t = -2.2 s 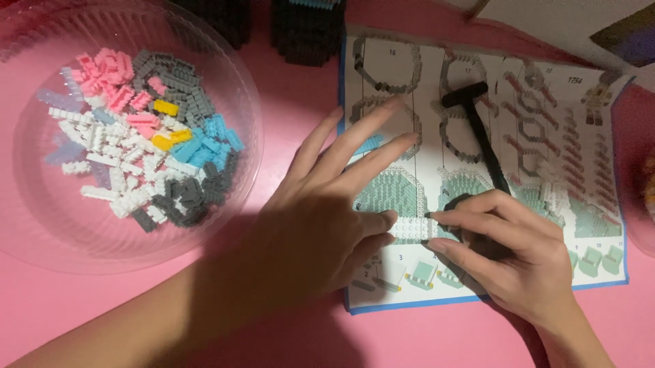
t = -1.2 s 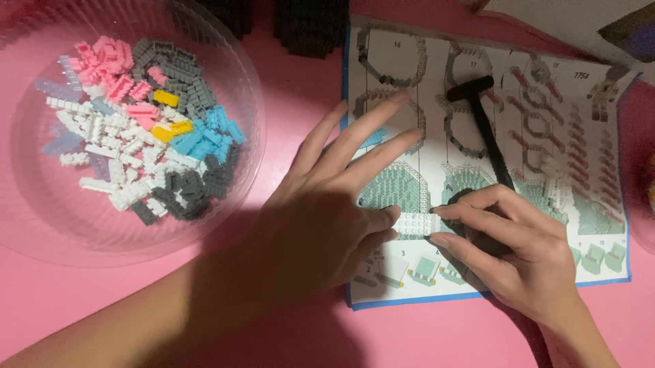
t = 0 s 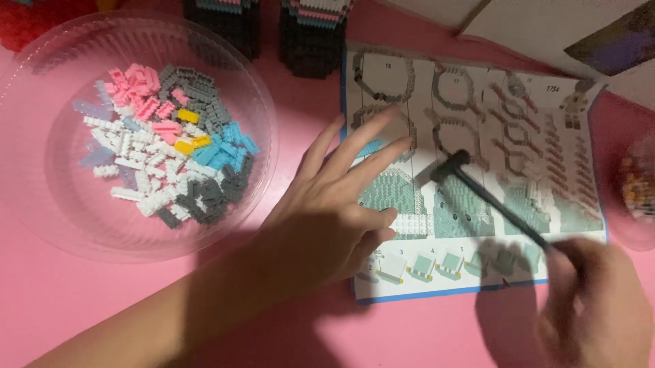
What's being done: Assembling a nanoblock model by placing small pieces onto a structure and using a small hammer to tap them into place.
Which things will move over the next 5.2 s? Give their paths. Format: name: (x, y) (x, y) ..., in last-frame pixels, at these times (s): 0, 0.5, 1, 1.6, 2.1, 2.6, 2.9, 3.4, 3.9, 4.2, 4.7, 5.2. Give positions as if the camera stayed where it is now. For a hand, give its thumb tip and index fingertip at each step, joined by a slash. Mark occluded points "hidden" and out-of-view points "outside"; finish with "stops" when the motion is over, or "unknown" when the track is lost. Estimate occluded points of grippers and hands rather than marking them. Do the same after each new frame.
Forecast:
small black hammer: (489, 198) (541, 271) (503, 264) (515, 265) (458, 265) (483, 268) (464, 260) (464, 270) (508, 214) (474, 131) (452, 152) (452, 152)
white nanoblock assembly: (410, 224) (415, 226) (414, 224) (410, 225) (403, 230) (406, 229) (405, 227) (405, 227) (412, 223) (405, 208) (398, 188) (401, 185)
left hand: (383, 218)/(373, 235) (393, 236)/(388, 235) (410, 239)/(389, 237) (395, 234)/(381, 238) (398, 239)/(382, 237) (403, 240)/(388, 230) (386, 263)/(388, 233) (394, 266)/(397, 224) (391, 234)/(371, 230) (399, 228)/(362, 234) (386, 201)/(365, 201) (400, 203)/(396, 171)
right hand: (567, 266)/(561, 256) (524, 331)/(539, 349) (531, 330)/(511, 328) (488, 300)/(502, 323) (512, 328)/(502, 322) (488, 307)/(497, 315) (507, 322)/(498, 321) (514, 330)/(494, 319) (554, 277)/(541, 275) (501, 181)/(518, 191) (525, 167)/(537, 154) (531, 163)/(539, 158)

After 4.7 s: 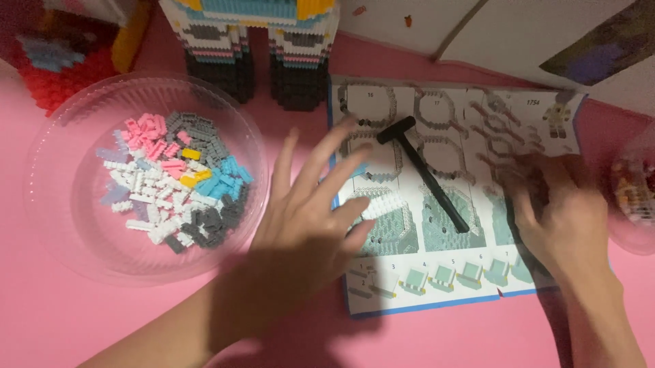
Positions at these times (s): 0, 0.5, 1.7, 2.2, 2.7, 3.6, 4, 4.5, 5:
white nanoblock assembly: (382, 205) (382, 203) (404, 250) (396, 251) (396, 255) (396, 259) stops
small white brick: hidden hidden hidden (412, 252) (414, 258) (404, 261) (404, 260) (404, 268) hidden
left hand: (372, 218)/(352, 219) (383, 220)/(375, 191) (394, 248)/(396, 245) (389, 246)/(369, 255) (402, 244)/(412, 196) (391, 241)/(410, 200) (393, 254)/(403, 212) (393, 256)/(384, 255) (390, 255)/(384, 253)
right hand: (512, 177)/(522, 164) (516, 173)/(524, 168) (411, 260)/(417, 243) (413, 261)/(431, 257) (415, 281)/(423, 271) (409, 271)/(404, 250) (406, 273)/(405, 248) (398, 285)/(405, 256) (410, 275)/(425, 252)

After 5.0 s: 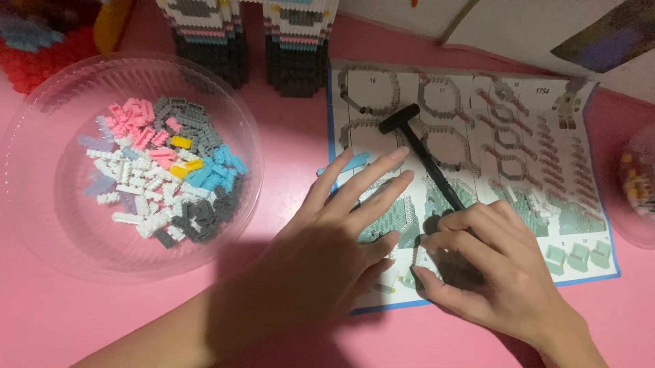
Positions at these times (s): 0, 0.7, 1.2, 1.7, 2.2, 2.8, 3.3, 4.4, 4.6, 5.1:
white nanoblock assembly: (400, 259) (411, 258) (409, 251) (405, 252) (413, 252) (412, 251) (411, 251) (409, 252) (421, 251) (412, 254)
left hand: (390, 251)/(384, 249) (410, 250)/(395, 244) (418, 256)/(407, 242) (417, 260)/(404, 238) (420, 266)/(403, 245) (414, 253)/(418, 238) (414, 250)/(422, 230) (406, 248)/(414, 240) (404, 252)/(410, 243) (417, 257)/(396, 243)
right hand: (410, 271)/(427, 247) (410, 271)/(418, 247) (404, 267)/(422, 244) (401, 278)/(415, 256) (417, 270)/(417, 239) (413, 263)/(408, 234) (414, 261)/(408, 236) (409, 264)/(402, 241) (434, 259)/(430, 224) (451, 232)/(447, 205)

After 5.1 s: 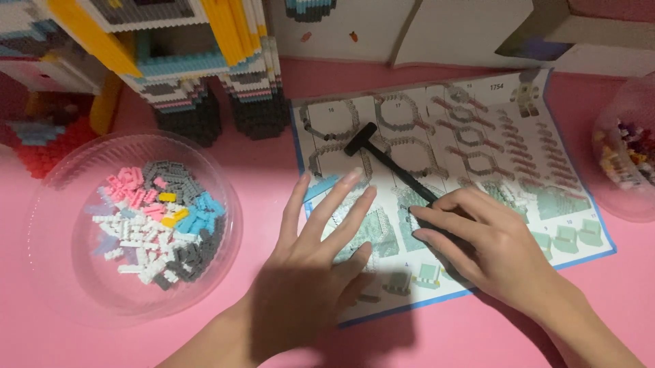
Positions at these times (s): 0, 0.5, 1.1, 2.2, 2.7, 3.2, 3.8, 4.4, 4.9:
left hand: (380, 265)/(363, 254) (373, 261)/(366, 254) (372, 257)/(371, 217) (372, 262)/(356, 279) (369, 264)/(355, 279) (371, 262)/(355, 280) (368, 261)/(358, 278) (373, 264)/(352, 285) (372, 264)/(353, 284)
right hand: (420, 235)/(412, 210) (384, 276)/(380, 251) (390, 274)/(380, 251) (389, 274)/(382, 252) (390, 274)/(381, 249) (389, 275)/(380, 251) (389, 277)/(381, 252) (389, 274)/(381, 254) (387, 275)/(377, 256)

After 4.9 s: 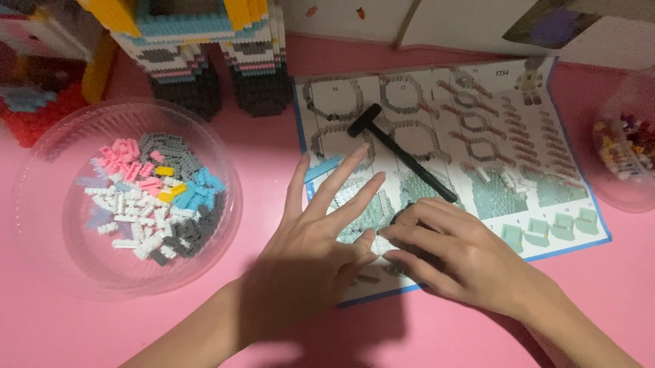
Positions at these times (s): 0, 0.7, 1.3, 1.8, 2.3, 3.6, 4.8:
small black hammer: (400, 152) (415, 164) (449, 230) (437, 227) (439, 227) (430, 219) (400, 163)
left hand: (378, 243)/(357, 263) (377, 247)/(364, 250) (371, 238)/(354, 250) (369, 232)/(357, 249) (367, 229)/(351, 253) (367, 243)/(359, 244) (373, 242)/(359, 241)
right hand: (391, 255)/(381, 236) (463, 180)/(464, 182) (499, 174)/(505, 216) (502, 175)/(505, 212) (505, 177)/(499, 211) (505, 172)/(502, 200) (445, 214)/(445, 202)

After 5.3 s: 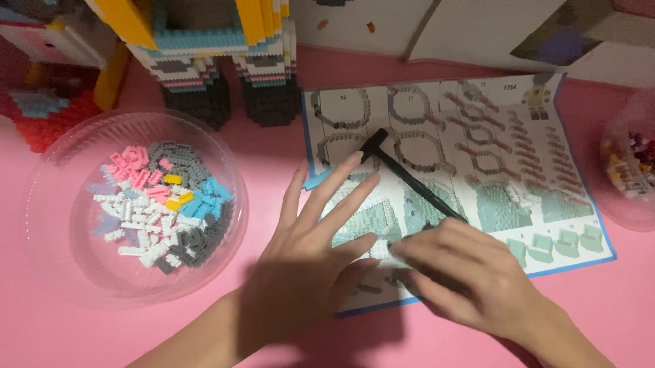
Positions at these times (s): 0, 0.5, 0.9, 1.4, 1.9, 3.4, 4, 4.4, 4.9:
left hand: (378, 265)/(361, 256) (382, 260)/(365, 255) (381, 259)/(367, 256) (377, 259)/(366, 257) (378, 259)/(366, 258) (378, 253)/(358, 272) (380, 266)/(380, 251) (381, 262)/(366, 264) (382, 260)/(372, 257)
right hand: (404, 273)/(397, 242) (408, 266)/(392, 244) (407, 270)/(394, 245) (402, 265)/(393, 240) (401, 267)/(394, 240) (401, 283)/(411, 275) (510, 208)/(521, 200) (516, 189)/(522, 188) (431, 253)/(414, 236)

